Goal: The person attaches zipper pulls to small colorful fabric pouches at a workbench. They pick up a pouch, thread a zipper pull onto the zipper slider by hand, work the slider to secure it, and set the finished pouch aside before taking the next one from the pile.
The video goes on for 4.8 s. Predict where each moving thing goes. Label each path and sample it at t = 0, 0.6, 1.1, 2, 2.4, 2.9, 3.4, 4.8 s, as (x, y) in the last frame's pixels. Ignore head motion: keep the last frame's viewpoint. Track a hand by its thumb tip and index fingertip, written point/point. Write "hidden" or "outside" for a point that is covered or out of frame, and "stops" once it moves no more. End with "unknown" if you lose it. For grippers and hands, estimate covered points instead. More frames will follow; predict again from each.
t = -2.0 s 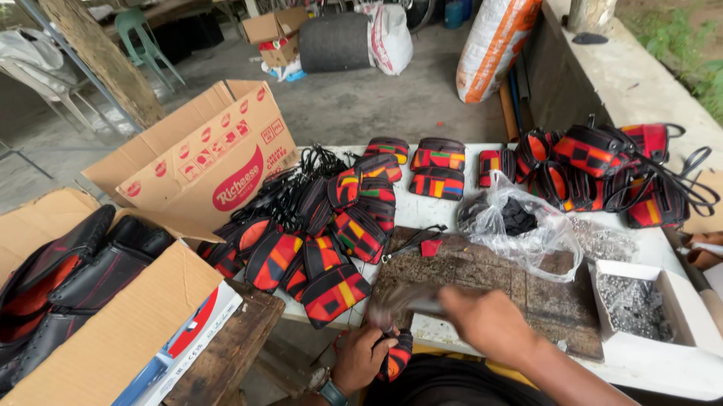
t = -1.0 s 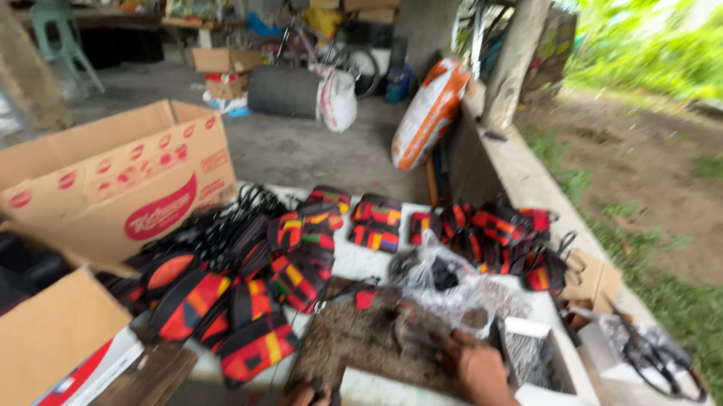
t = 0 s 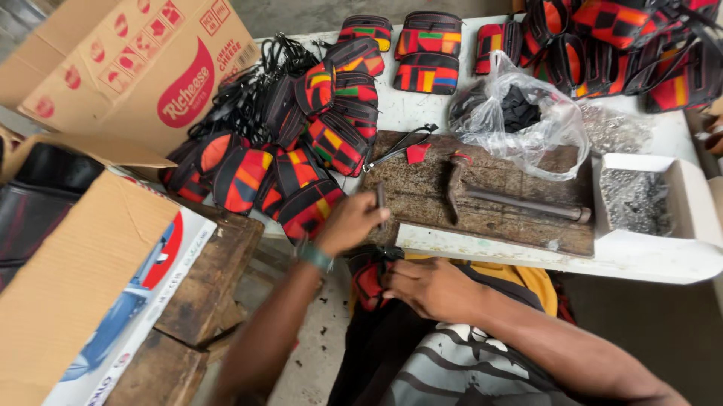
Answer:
red patterned zip pouch with wrist strap: (372, 280) (497, 172) (470, 186) (475, 156) (569, 24) (572, 30) hidden hidden
short metal punch: (381, 203) hidden hidden hidden (398, 174) stops
black wrist strap with metal clip: (400, 145) (400, 145) (400, 145) (400, 145) (400, 145) (400, 145) (416, 127) (437, 219)
left hand: (390, 214)/(380, 215) (431, 144)/(443, 153) (459, 196)/(457, 154) (448, 142)/(453, 124) (419, 103)/(415, 91) (360, 117)/(357, 110) (404, 141)/(404, 139) (473, 188)/(481, 182)
right hand: (393, 298)/(393, 285) (535, 210)/(568, 209) (518, 195)/(523, 165) (558, 214)/(569, 148) (589, 11)/(601, 11) (612, 32)/(633, 5) (713, 122)/(714, 113) (533, 124)/(536, 117)

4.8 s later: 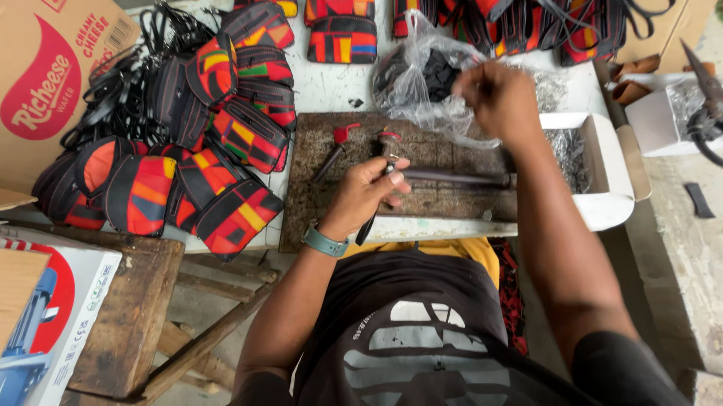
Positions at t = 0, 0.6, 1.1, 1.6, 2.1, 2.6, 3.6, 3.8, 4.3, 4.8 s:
black wrist strap with metal clip: (372, 212) (373, 202) (385, 198) (387, 200) (386, 201) (383, 194) (397, 218) (397, 221) (392, 226) (393, 242)
small black leather tab: hidden hidden (408, 163) (412, 164) (400, 165) (412, 165) (414, 191) (412, 193) (413, 206) (415, 202)
left hand: (403, 177)/(412, 167) (381, 167)/(391, 158) (376, 161)/(389, 153) (380, 169)/(392, 158) (375, 165)/(386, 154) (375, 160)/(383, 146) (402, 193)/(404, 178) (402, 197)/(404, 181) (404, 213)/(406, 194) (409, 213)/(404, 199)
right hand: (456, 98)/(458, 91) (449, 56)/(454, 50) (418, 160)/(415, 153) (408, 173)/(409, 154) (405, 168)/(406, 160) (416, 182)/(414, 162) (426, 204)/(427, 192) (423, 209)/(425, 198) (426, 217)/(427, 208) (418, 207)/(429, 207)

